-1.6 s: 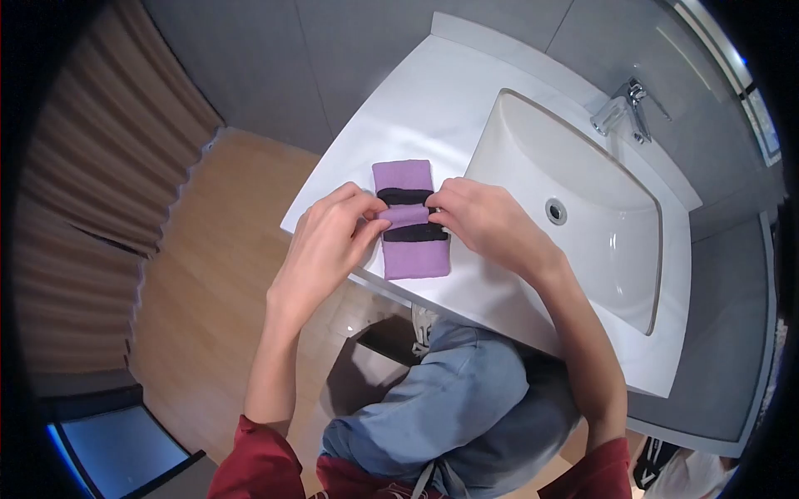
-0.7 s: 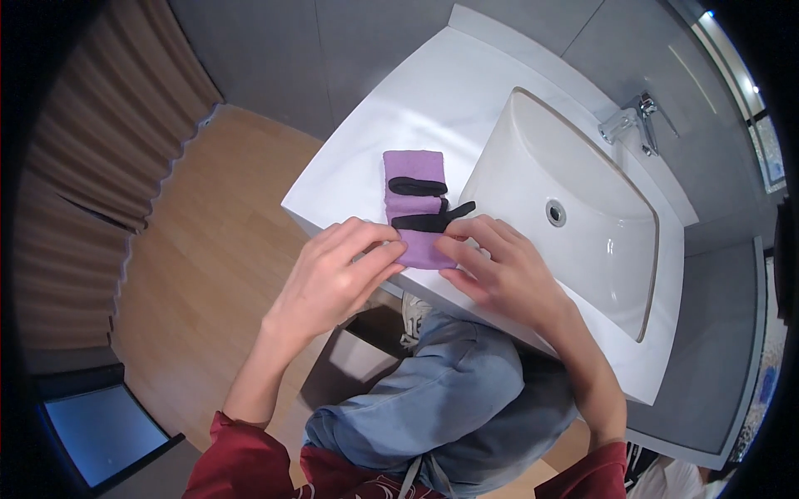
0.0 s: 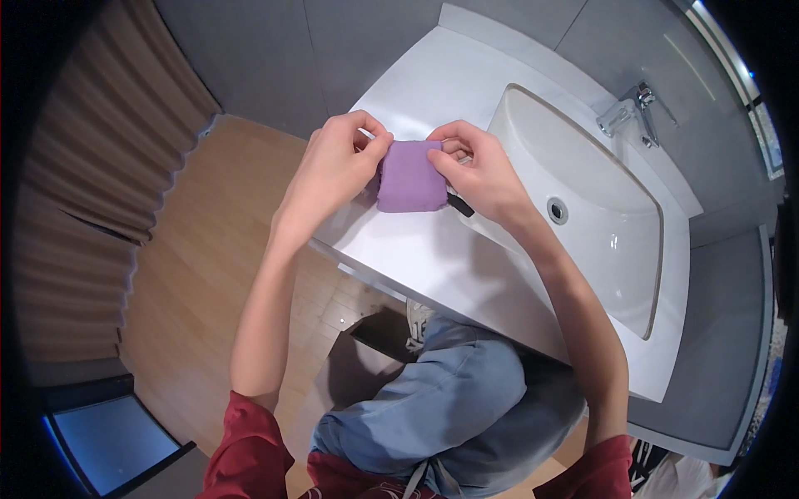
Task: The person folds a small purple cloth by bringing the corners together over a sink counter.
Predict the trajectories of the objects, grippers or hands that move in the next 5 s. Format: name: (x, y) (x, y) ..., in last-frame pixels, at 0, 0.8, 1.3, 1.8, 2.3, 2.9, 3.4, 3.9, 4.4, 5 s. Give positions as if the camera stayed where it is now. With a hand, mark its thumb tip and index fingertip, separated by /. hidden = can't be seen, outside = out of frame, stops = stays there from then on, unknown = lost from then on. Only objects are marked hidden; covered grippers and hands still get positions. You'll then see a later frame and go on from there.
purple cloth with black straps: (412, 177) (406, 194) (404, 211) (417, 214) (420, 212) (409, 215) (399, 213) stops
left hand: (386, 135)/(379, 144) (395, 176)/(391, 169) (395, 252)/(373, 186) (398, 257)/(387, 188) (421, 260)/(417, 229) (406, 259)/(389, 238) (392, 257)/(385, 232) (401, 244)/(401, 228) (401, 240)/(407, 226) (391, 251)/(393, 228)
right hand: (433, 153)/(429, 145) (424, 228)/(412, 174) (436, 245)/(413, 205) (449, 250)/(422, 213) (449, 246)/(433, 218) (448, 243)/(438, 215) (437, 241)/(428, 222) (434, 236)/(425, 223) (429, 235)/(419, 218) (441, 226)/(435, 215)

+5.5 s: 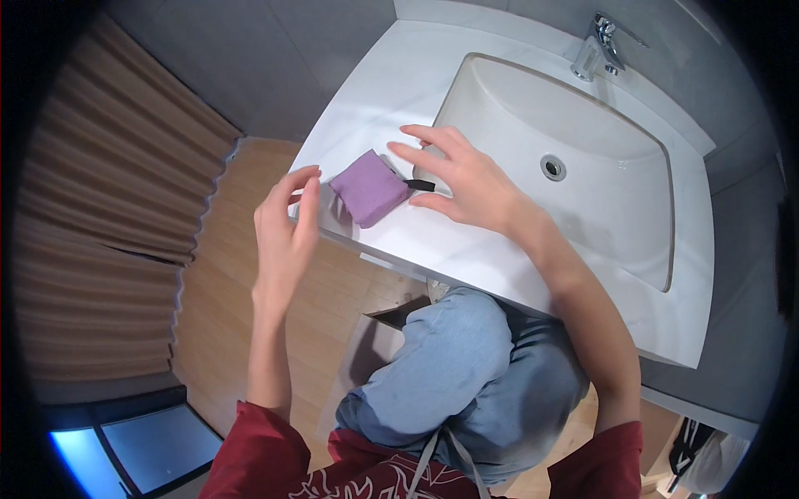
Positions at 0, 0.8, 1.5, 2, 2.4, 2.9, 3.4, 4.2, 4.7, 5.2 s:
purple cloth with black straps: (370, 188) (372, 176) (378, 190) (379, 206) (398, 205) (389, 200) (392, 200) (392, 195) (384, 199) (372, 194)
left hand: (327, 191)/(315, 169) (367, 188)/(363, 153) (359, 207)/(348, 174) (341, 206)/(365, 174) (347, 240)/(345, 217) (380, 236)/(347, 208) (381, 233)/(352, 206) (387, 230)/(358, 211) (382, 235)/(358, 214) (374, 228)/(369, 214)
right hand: (419, 201)/(392, 154) (428, 206)/(416, 134) (404, 208)/(394, 170) (400, 240)/(379, 207) (419, 238)/(404, 185) (420, 229)/(399, 172) (404, 160)/(404, 156) (393, 162)/(395, 163) (411, 184)/(405, 160) (409, 215)/(391, 202)

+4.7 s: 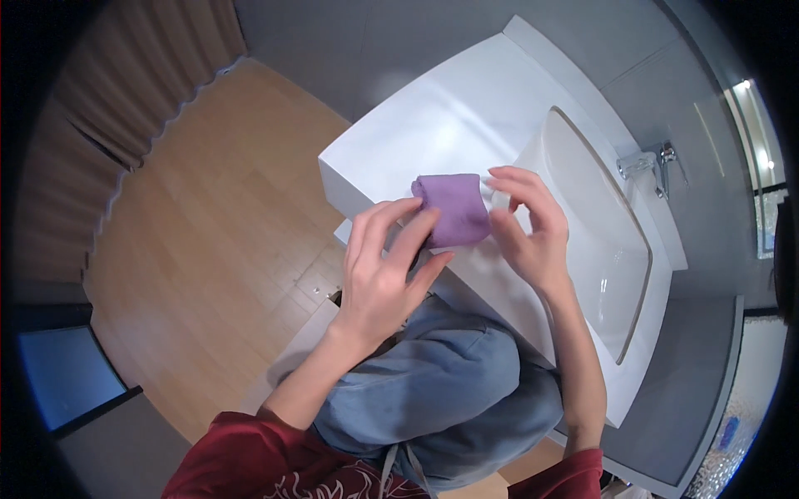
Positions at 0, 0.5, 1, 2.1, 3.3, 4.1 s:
purple cloth with black straps: (452, 210) (447, 200) (448, 200) (449, 205) (443, 207) (441, 187)
left hand: (440, 248)/(434, 218) (430, 236)/(440, 221) (436, 234)/(443, 225) (417, 235)/(440, 189) (427, 285)/(401, 214) (400, 213)/(396, 175)
right hand: (486, 208)/(490, 182) (471, 238)/(468, 220) (464, 240)/(463, 221) (467, 236)/(472, 210) (449, 267)/(471, 227) (458, 223)/(495, 174)

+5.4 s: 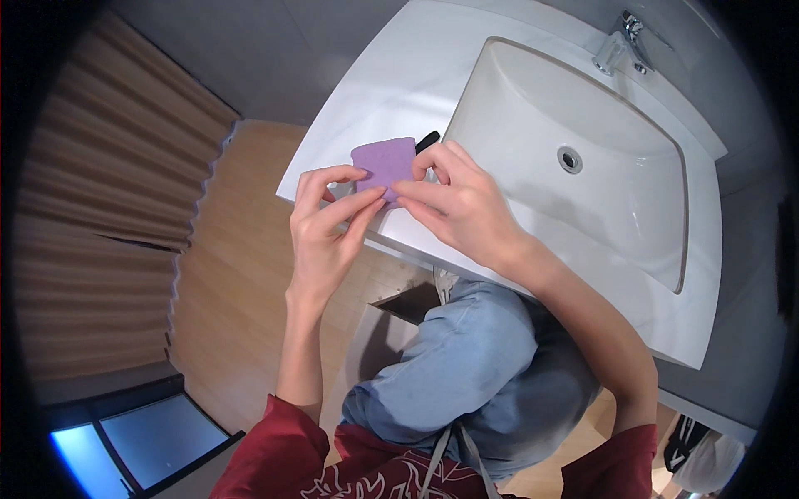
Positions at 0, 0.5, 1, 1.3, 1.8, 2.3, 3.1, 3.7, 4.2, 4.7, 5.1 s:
left hand: (375, 203)/(379, 183) (374, 204)/(377, 183) (364, 206)/(365, 184) (373, 208)/(372, 181) (382, 200)/(387, 182) (367, 208)/(366, 185) (378, 200)/(382, 181) (367, 208)/(369, 188) (374, 205)/(378, 189) (383, 202)/(383, 181) (368, 212)/(362, 183)
right hand: (409, 204)/(406, 194) (405, 204)/(402, 193) (418, 202)/(417, 189) (417, 203)/(414, 190) (408, 202)/(407, 188) (423, 201)/(420, 187) (422, 202)/(416, 192) (412, 203)/(406, 194) (429, 198)/(424, 187) (428, 199)/(419, 186) (432, 197)/(420, 175)

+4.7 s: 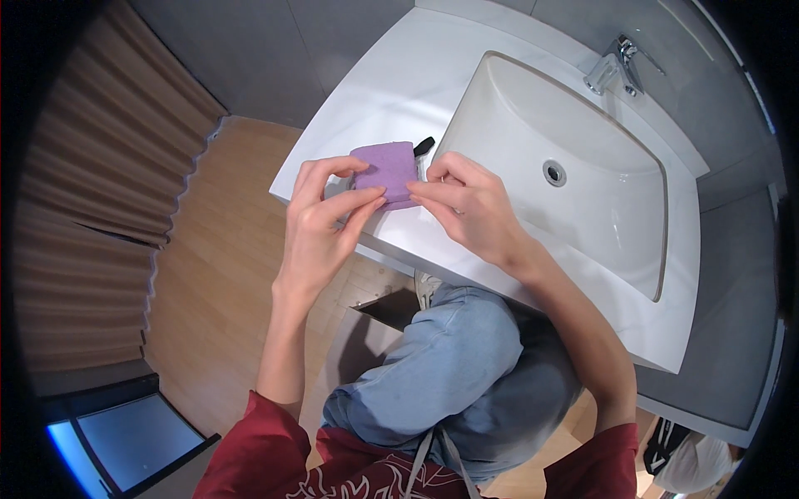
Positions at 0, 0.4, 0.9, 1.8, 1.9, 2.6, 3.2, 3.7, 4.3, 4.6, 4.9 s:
left hand: (378, 205)/(380, 184) (362, 214)/(358, 185) (363, 209)/(361, 190) (366, 208)/(365, 188) (362, 206)/(362, 189) (361, 208)/(359, 193) (374, 205)/(350, 177) (372, 149)/(378, 125) (366, 179)/(375, 155) (379, 199)/(382, 153) (368, 175)/(348, 140)
right hand: (421, 204)/(413, 192) (426, 203)/(416, 181) (421, 202)/(412, 187) (418, 202)/(409, 188) (417, 202)/(411, 186) (419, 201)/(413, 192) (407, 203)/(413, 195) (441, 205)/(439, 166) (414, 229)/(426, 171) (396, 223)/(405, 139) (415, 183)/(418, 142)

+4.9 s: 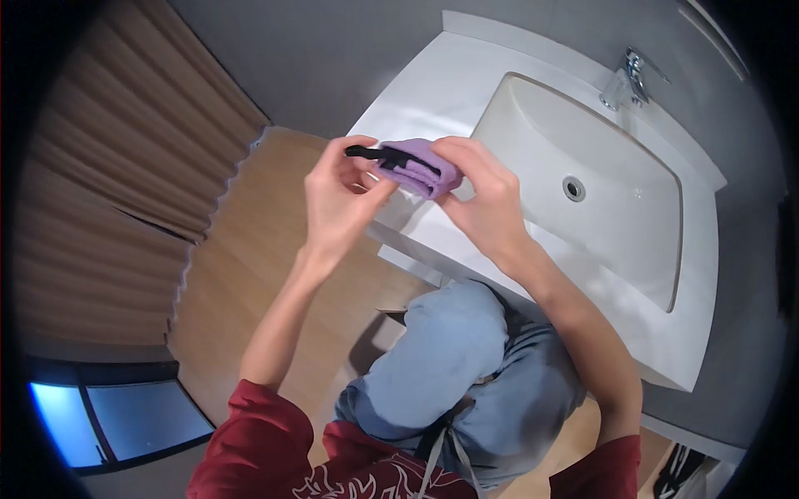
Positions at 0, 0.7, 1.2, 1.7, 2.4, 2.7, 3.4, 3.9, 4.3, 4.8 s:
purple cloth with black straps: (413, 167) (417, 176) (409, 177) (402, 170) (398, 167) (397, 165) stops
left hand: (394, 177)/(378, 147) (378, 175)/(384, 154) (402, 217)/(385, 185) (395, 201)/(390, 180) (394, 197)/(390, 182) (395, 195)/(391, 179) (396, 193)/(388, 174) (392, 191)/(382, 171) (388, 191)/(385, 174) (394, 190)/(390, 175)
right hand: (434, 186)/(435, 149) (445, 201)/(429, 166) (446, 198)/(432, 165) (435, 190)/(426, 169) (433, 185)/(419, 169) (433, 180)/(422, 169) (429, 174)/(417, 161) (427, 173)/(413, 162) stops

